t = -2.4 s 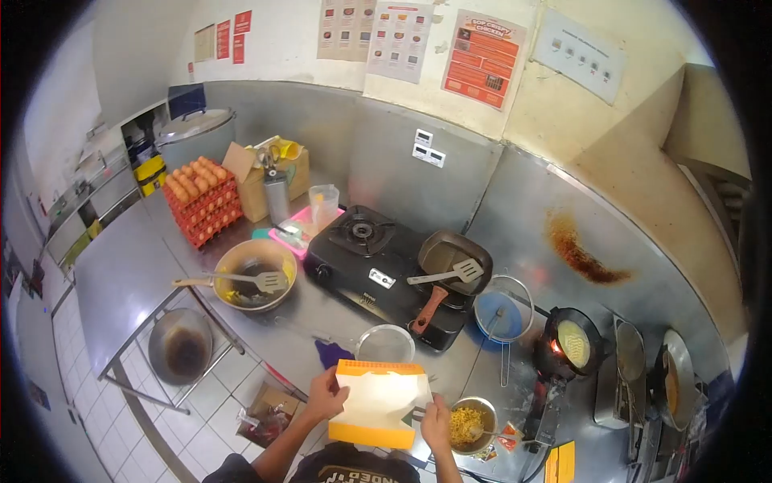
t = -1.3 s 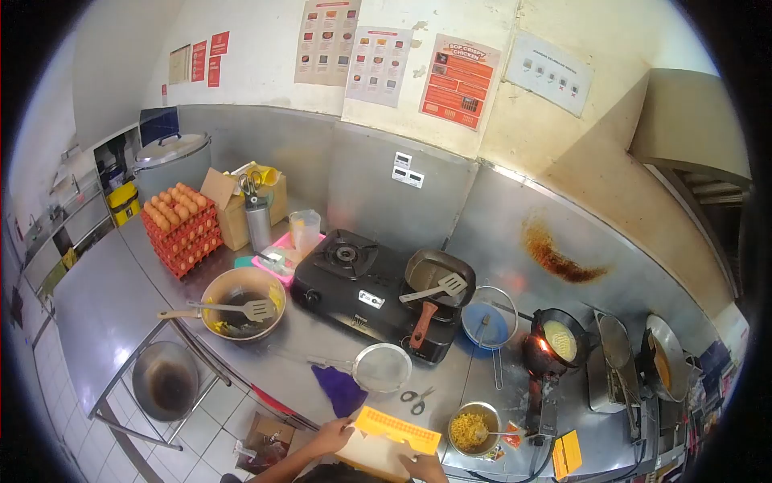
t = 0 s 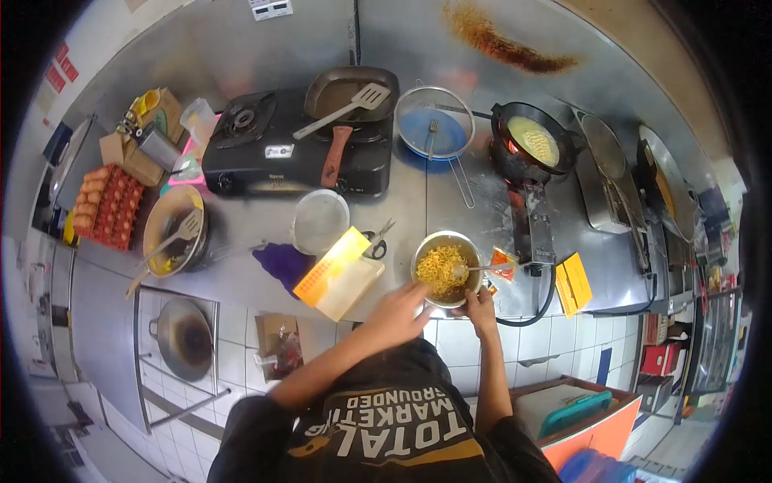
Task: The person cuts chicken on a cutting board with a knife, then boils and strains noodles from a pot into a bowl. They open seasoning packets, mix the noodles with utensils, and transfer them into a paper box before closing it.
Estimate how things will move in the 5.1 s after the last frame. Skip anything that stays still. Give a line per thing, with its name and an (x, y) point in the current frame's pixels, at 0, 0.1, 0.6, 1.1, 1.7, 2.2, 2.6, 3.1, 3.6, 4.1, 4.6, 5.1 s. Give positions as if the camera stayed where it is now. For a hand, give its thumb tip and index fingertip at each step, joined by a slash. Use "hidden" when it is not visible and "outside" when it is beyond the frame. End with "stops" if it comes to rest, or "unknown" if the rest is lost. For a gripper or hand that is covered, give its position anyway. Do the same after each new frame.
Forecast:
steel mixing bowl: (446, 268) (444, 270) (407, 295) (347, 288) (324, 282) (321, 280) (338, 283) (349, 286) (351, 285) (341, 290) (333, 296) (331, 298)
metal spoon: (476, 269) (489, 270) (379, 318) (353, 308) (358, 317) (357, 314) (369, 305) (385, 295) (380, 288) (387, 311) (378, 292) (361, 294)
seasoned cooked noodles: (440, 268) (441, 258) (411, 294) (344, 292) (322, 286) (310, 296) stops
left hand: (432, 308)/(430, 291) (483, 281)/(481, 261) (369, 331)/(372, 326) (306, 324)/(317, 316) (294, 328)/(302, 318) (292, 325)/(299, 316) (297, 314)/(309, 311) (326, 324)/(328, 318) (326, 324)/(329, 315) (326, 334)/(332, 328) (326, 327)/(330, 318) (315, 333)/(321, 324)
right hand: (467, 289)/(465, 284) (471, 295)/(470, 288) (445, 296)/(450, 304) (358, 277)/(380, 283) (324, 264)/(344, 261) (315, 260)/(334, 254) (338, 266)/(352, 262) (351, 268)/(371, 274) (360, 271)/(377, 279) (351, 283)/(370, 289) (343, 285)/(361, 294) (340, 284)/(358, 292)

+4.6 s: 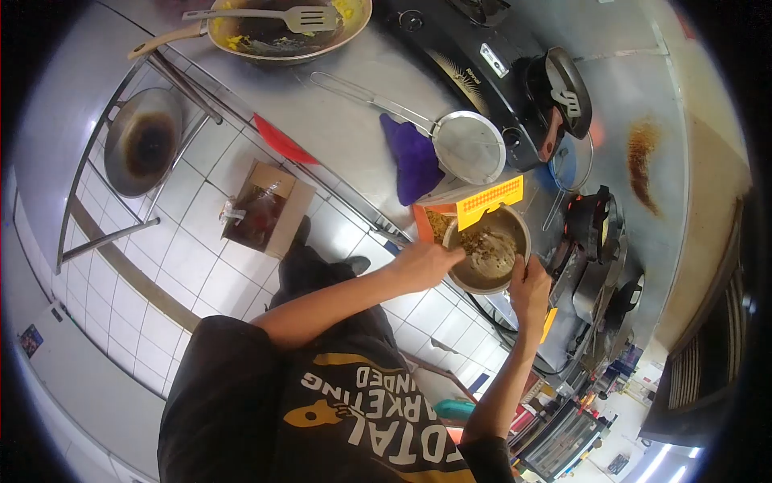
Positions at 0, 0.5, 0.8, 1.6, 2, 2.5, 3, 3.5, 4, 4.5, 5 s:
steel mixing bowl: (486, 249) (486, 250) (484, 248) (488, 250) (488, 250) (489, 250) (493, 255) (489, 254) (490, 261) (493, 273) (511, 261)
metal spoon: (464, 246) (447, 236) (446, 231) (438, 240) (437, 244) (460, 259) (450, 243) (429, 237) (427, 240) (461, 253) (502, 252)
left hand: (440, 264)/(449, 257) (426, 263)/(436, 257) (426, 254)/(433, 248) (423, 250)/(435, 239) (414, 255)/(425, 244) (437, 265)/(450, 259) (429, 257)/(441, 249) (413, 251)/(422, 243) (413, 250)/(426, 240) (463, 281)/(468, 274) (429, 248)/(415, 242)
right hand: (520, 257)/(523, 272) (521, 255)/(524, 270) (519, 254)/(522, 262) (524, 258)/(526, 265) (522, 255)/(525, 261) (524, 257)/(523, 265) (526, 266)/(525, 273) (523, 261)/(525, 266) (526, 267)/(520, 274) (517, 295)/(506, 296) (520, 290)/(504, 292)

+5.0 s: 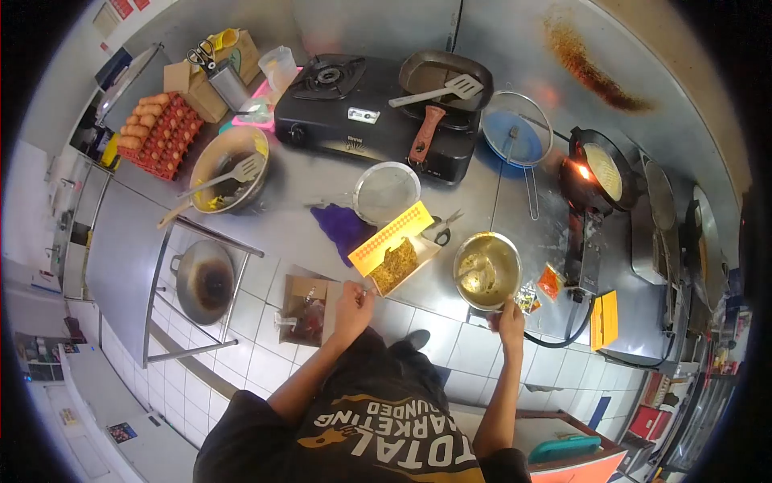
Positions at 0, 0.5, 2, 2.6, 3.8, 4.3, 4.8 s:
open yellow paper food box: (394, 251) (396, 253) (666, 406) (678, 424) (716, 371) (721, 355) hidden
seasoned cooked noodles: (394, 264) (393, 270) (657, 403) (672, 421) (713, 370) hidden hidden
left hand: (374, 293)/(362, 292) (364, 277)/(365, 269) (662, 390)/(661, 388) (679, 413)/(678, 412) (713, 370)/(714, 366) (719, 352)/(719, 350) (715, 355)/(714, 355)
right hand: (508, 295)/(496, 306) (420, 241)/(428, 239) (666, 428)/(660, 430) (648, 465)/(643, 463) (672, 421)/(669, 423) (669, 426)/(667, 427) (665, 421)/(664, 420)

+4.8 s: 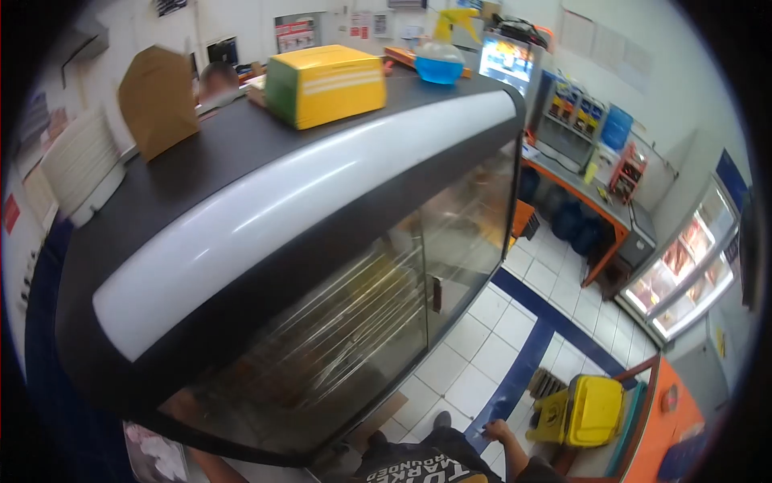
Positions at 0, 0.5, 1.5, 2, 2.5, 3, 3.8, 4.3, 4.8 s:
flat folded yellow paper box: (502, 241) (502, 241) (502, 241) (497, 232) (502, 233) (519, 212) (497, 400) (478, 412) (476, 411)
left hand: (188, 382)/(188, 378) (251, 413)/(249, 411) (458, 358)/(455, 358) (519, 239)/(511, 224) (519, 234)/(511, 219) (534, 224)/(531, 218) (400, 400)/(395, 398) (357, 404)/(356, 409) (367, 397)/(363, 399)
right hand: (483, 428)/(483, 434) (494, 399)/(496, 401) (509, 244)/(507, 249) (509, 250)/(504, 251) (509, 248)/(505, 252) (510, 246)/(507, 251) (512, 395)/(511, 401) (493, 407)/(494, 410) (491, 406)/(492, 410)

